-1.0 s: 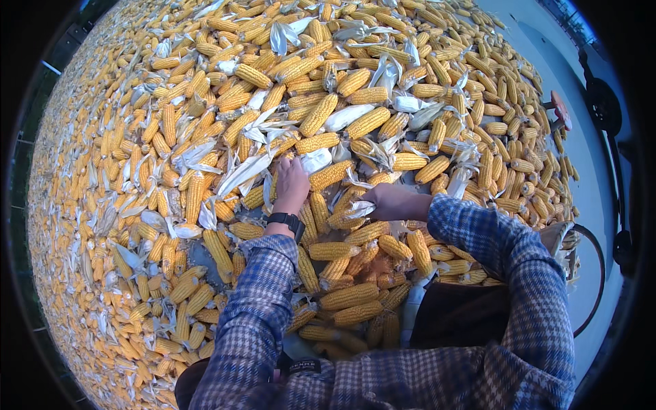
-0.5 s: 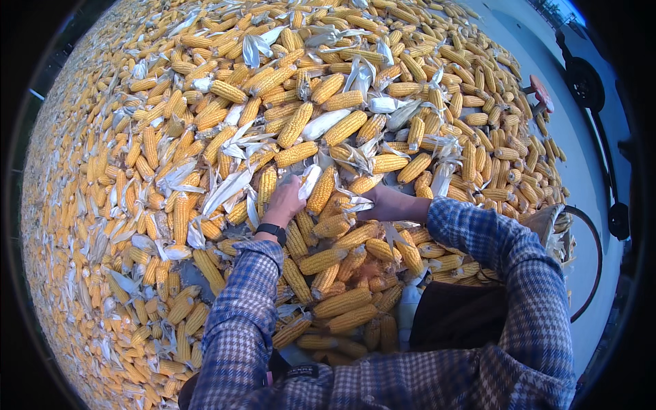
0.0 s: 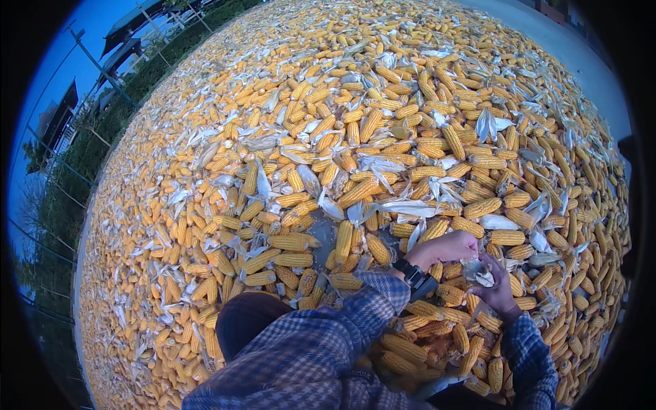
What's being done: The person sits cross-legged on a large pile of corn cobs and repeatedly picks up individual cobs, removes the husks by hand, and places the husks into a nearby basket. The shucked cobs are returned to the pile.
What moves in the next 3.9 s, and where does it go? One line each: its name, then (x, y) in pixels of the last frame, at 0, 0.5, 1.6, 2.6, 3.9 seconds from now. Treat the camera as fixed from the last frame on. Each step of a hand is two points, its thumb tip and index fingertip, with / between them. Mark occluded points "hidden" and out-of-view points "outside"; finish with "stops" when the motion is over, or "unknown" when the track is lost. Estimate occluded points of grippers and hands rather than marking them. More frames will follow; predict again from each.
bunch of dry corn husks: (479, 273) (520, 259) (465, 280) (487, 230) (445, 293)
left hand: (475, 258)/(473, 258) (519, 228)/(516, 216) (402, 213)/(400, 222) (473, 257)/(474, 262) (440, 217)/(448, 229)
right hand: (468, 290)/(484, 256) (543, 215)/(534, 207) (475, 294)/(478, 291) (441, 254)/(449, 249) (455, 261)/(456, 258)

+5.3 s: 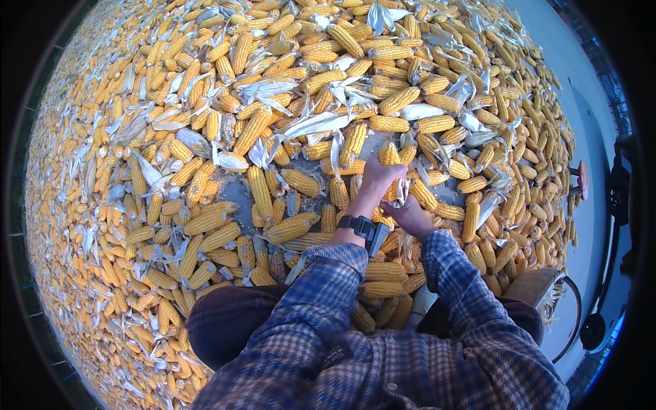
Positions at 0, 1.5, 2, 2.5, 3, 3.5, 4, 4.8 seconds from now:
bunch of dry corn husks: (400, 193) (403, 204) (478, 181) (408, 183) (387, 207) (395, 223) (376, 233) (379, 221)
partly husked corn cob: (354, 143) (372, 142) (367, 132) (403, 151) (414, 166) (392, 142) (374, 151) (378, 164)
left hand: (406, 168)/(396, 157) (370, 150)/(366, 161) (373, 152)/(360, 143) (395, 155)/(393, 149) (404, 157)/(405, 168) (393, 147)/(384, 141) (387, 162)/(381, 156) (390, 149)/(389, 158)
right hand: (382, 211)/(384, 207) (403, 184)/(398, 185) (482, 167)/(477, 166) (407, 170)/(404, 160) (411, 175)/(394, 169) (384, 199)/(384, 175) (360, 211)/(362, 197) (397, 226)/(395, 218)

